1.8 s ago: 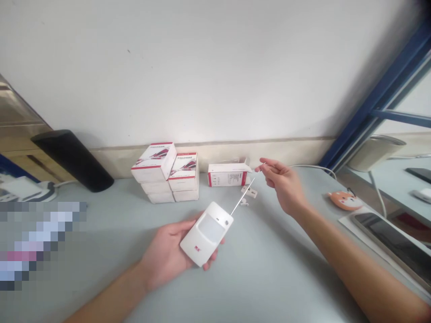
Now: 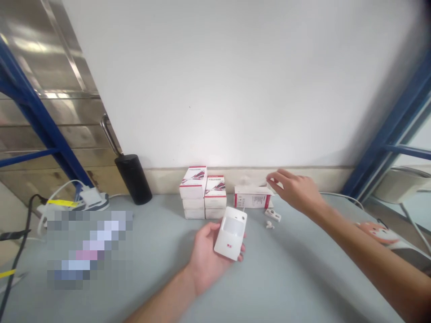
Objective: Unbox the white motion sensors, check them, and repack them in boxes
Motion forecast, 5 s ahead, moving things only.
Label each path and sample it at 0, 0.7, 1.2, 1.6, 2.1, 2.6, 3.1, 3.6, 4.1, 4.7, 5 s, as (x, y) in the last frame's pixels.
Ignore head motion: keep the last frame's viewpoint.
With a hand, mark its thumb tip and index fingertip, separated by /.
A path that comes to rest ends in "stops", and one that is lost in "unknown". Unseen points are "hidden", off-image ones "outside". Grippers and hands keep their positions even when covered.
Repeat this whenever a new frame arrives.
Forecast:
white motion sensor: (231, 233) (234, 236) (236, 237) (237, 244) (236, 240) (235, 234) (243, 228) (243, 227) (242, 225) (242, 229) (236, 222)
clear plastic bag: (259, 182) (255, 208) (248, 205) (254, 205) (249, 206) (249, 205) (246, 208) (243, 218) (242, 223) (242, 226) (236, 223)
left hand: (224, 224)/(237, 220) (228, 226)/(242, 227) (229, 228)/(234, 214) (234, 235)/(237, 222) (232, 225)/(237, 228) (232, 225)/(237, 221) (238, 229)/(234, 211) (241, 239)/(230, 206) (244, 235)/(230, 205) (249, 248)/(244, 226) (237, 223)/(239, 222)
right hand: (270, 178)/(268, 180) (275, 204)/(272, 206) (265, 215)/(260, 203) (258, 232)/(250, 231) (252, 242)/(244, 236) (250, 227)/(252, 224) (251, 229)/(251, 224) (250, 248)/(247, 235) (247, 250)/(243, 236) (246, 252)/(245, 242) (249, 242)/(252, 249)

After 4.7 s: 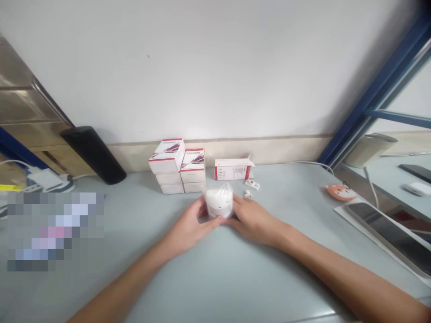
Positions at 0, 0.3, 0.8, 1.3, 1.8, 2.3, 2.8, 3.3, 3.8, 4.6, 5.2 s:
white motion sensor: (219, 202) (210, 197) (207, 193) (207, 194) (217, 198) (217, 202) (214, 200) (216, 192) (203, 218) (265, 158) (241, 171)
clear plastic bag: (219, 199) (211, 197) (210, 195) (210, 195) (220, 197) (219, 202) (214, 200) (214, 192) (203, 215) (265, 158) (241, 168)
white and red sensor box: (232, 170) (232, 170) (232, 170) (232, 170) (232, 170) (232, 170) (232, 170) (232, 170) (232, 170) (238, 166) (231, 194)
left hand: (223, 219)/(220, 199) (211, 197)/(215, 196) (200, 189)/(209, 183) (207, 197)/(196, 174) (213, 210)/(209, 186) (211, 205)/(213, 193) (193, 189)/(219, 192) (197, 186)/(211, 204) (197, 186)/(206, 199) (243, 167)/(246, 156) (226, 198)/(206, 160)
right hand: (222, 222)/(222, 214) (222, 214)/(227, 219) (235, 185)/(245, 206) (230, 192)/(237, 197) (235, 187)/(243, 193) (238, 189)/(242, 194) (235, 190)/(240, 197) (237, 189)/(239, 196) (215, 259)/(214, 189) (262, 169)/(273, 147) (249, 198)/(253, 157)

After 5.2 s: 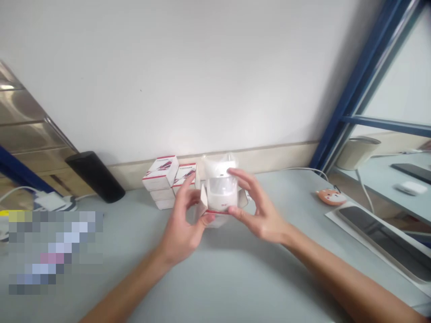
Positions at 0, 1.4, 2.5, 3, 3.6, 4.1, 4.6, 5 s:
white motion sensor: (221, 186) (205, 210) (211, 213) (207, 211) hidden hidden hidden hidden
clear plastic bag: (221, 183) (205, 210) (211, 213) (207, 211) hidden hidden hidden hidden
white and red sensor box: (215, 207) (200, 212) (207, 217) (202, 212) (207, 214) (208, 219) (203, 215) (213, 223)
white mounting bracket: (244, 195) (244, 195) (244, 195) (244, 195) (215, 208) (211, 217) (205, 217) (208, 213)
small white ball joint: hidden (238, 201) (222, 209) (219, 209) hidden hidden hidden hidden
left hand: (211, 212)/(192, 177) (201, 223)/(188, 221) (209, 229)/(200, 224) (205, 225)/(189, 219) (207, 227)/(196, 220) (209, 233)/(200, 228) (207, 234)/(184, 220) (207, 232)/(187, 204)
right hand: (230, 210)/(230, 172) (237, 202)/(235, 202) (223, 208)/(225, 203) (241, 186)/(240, 181) (225, 212)/(218, 202) (224, 217)/(218, 228) (222, 219)/(207, 216) (220, 219)/(224, 197)

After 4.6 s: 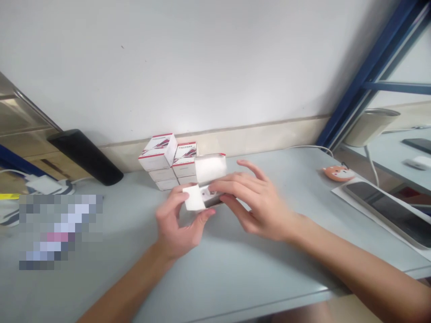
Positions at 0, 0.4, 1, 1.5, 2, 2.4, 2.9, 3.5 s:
white and red sensor box: (206, 194) (216, 200) (218, 202) (217, 202) (208, 192) (212, 160) (184, 151) (183, 149)
left hand: (211, 211)/(186, 197) (212, 210)/(188, 181) (207, 207)/(209, 186) (207, 207)/(191, 186) (190, 190)/(185, 180) (150, 170)/(131, 160) (154, 167)/(155, 159) (135, 155)/(156, 153)
right hand: (228, 196)/(211, 193) (226, 195)/(231, 171) (225, 187)/(230, 149) (225, 192)/(217, 189) (217, 214)/(215, 169) (222, 184)/(225, 167) (171, 164)/(164, 154) (236, 163)/(236, 149)

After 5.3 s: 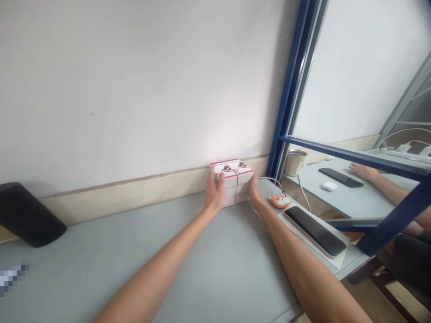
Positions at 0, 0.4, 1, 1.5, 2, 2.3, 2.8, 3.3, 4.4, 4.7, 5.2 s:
white and red sensor box: (224, 174) (222, 174) (165, 226) (167, 239) (162, 251) (173, 262) (157, 246) (155, 238) (154, 235) (153, 238) (152, 233)
small white ball joint: hidden hidden hidden hidden hidden hidden (154, 255) (171, 230) hidden hidden (194, 219)
white mounting bracket: hidden hidden hidden hidden hidden hidden hidden (154, 240) hidden hidden (206, 215)
left hand: (223, 175)/(215, 166) (231, 184)/(222, 171) (134, 222)/(170, 218) (171, 261)/(162, 231) (166, 267)/(178, 259) (169, 273)/(179, 264) (168, 257)/(145, 248) (160, 248)/(143, 240) (157, 246)/(160, 241) (159, 250)/(166, 244) (156, 242)/(149, 235)

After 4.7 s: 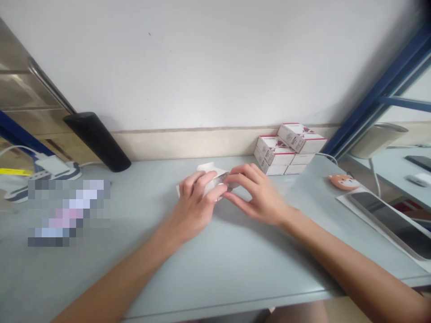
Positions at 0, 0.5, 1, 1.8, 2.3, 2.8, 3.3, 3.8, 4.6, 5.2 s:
white and red sensor box: (207, 181) (208, 177) (213, 183) (213, 187) (210, 186) (207, 179) (189, 170) (186, 162) (196, 165) (196, 165)
white mounting bracket: hidden (256, 173) hidden hidden hidden hidden (255, 183) stops
white motion sensor: hidden hidden hidden hidden (227, 184) (233, 173) (246, 157) (245, 158) (225, 175) (221, 180)
clear plastic bag: hidden hidden hidden hidden (229, 184) (236, 173) (248, 157) (247, 158) (231, 170) (249, 156)
left hand: (213, 193)/(226, 189) (211, 186)/(213, 176) (213, 190)/(224, 185) (219, 196)/(229, 181) (221, 196)/(225, 176) (213, 192)/(215, 163) (192, 176)/(200, 161) (181, 172)/(191, 158) (215, 180)/(224, 178) (211, 180)/(217, 176)
right hand: (227, 194)/(224, 185) (250, 171)/(246, 166) (250, 172)/(242, 168) (236, 179)/(233, 180) (234, 179)/(234, 180) (252, 168)/(246, 169) (272, 145)/(269, 156) (265, 157)/(263, 157) (252, 157)/(250, 165) (270, 146)/(274, 147)

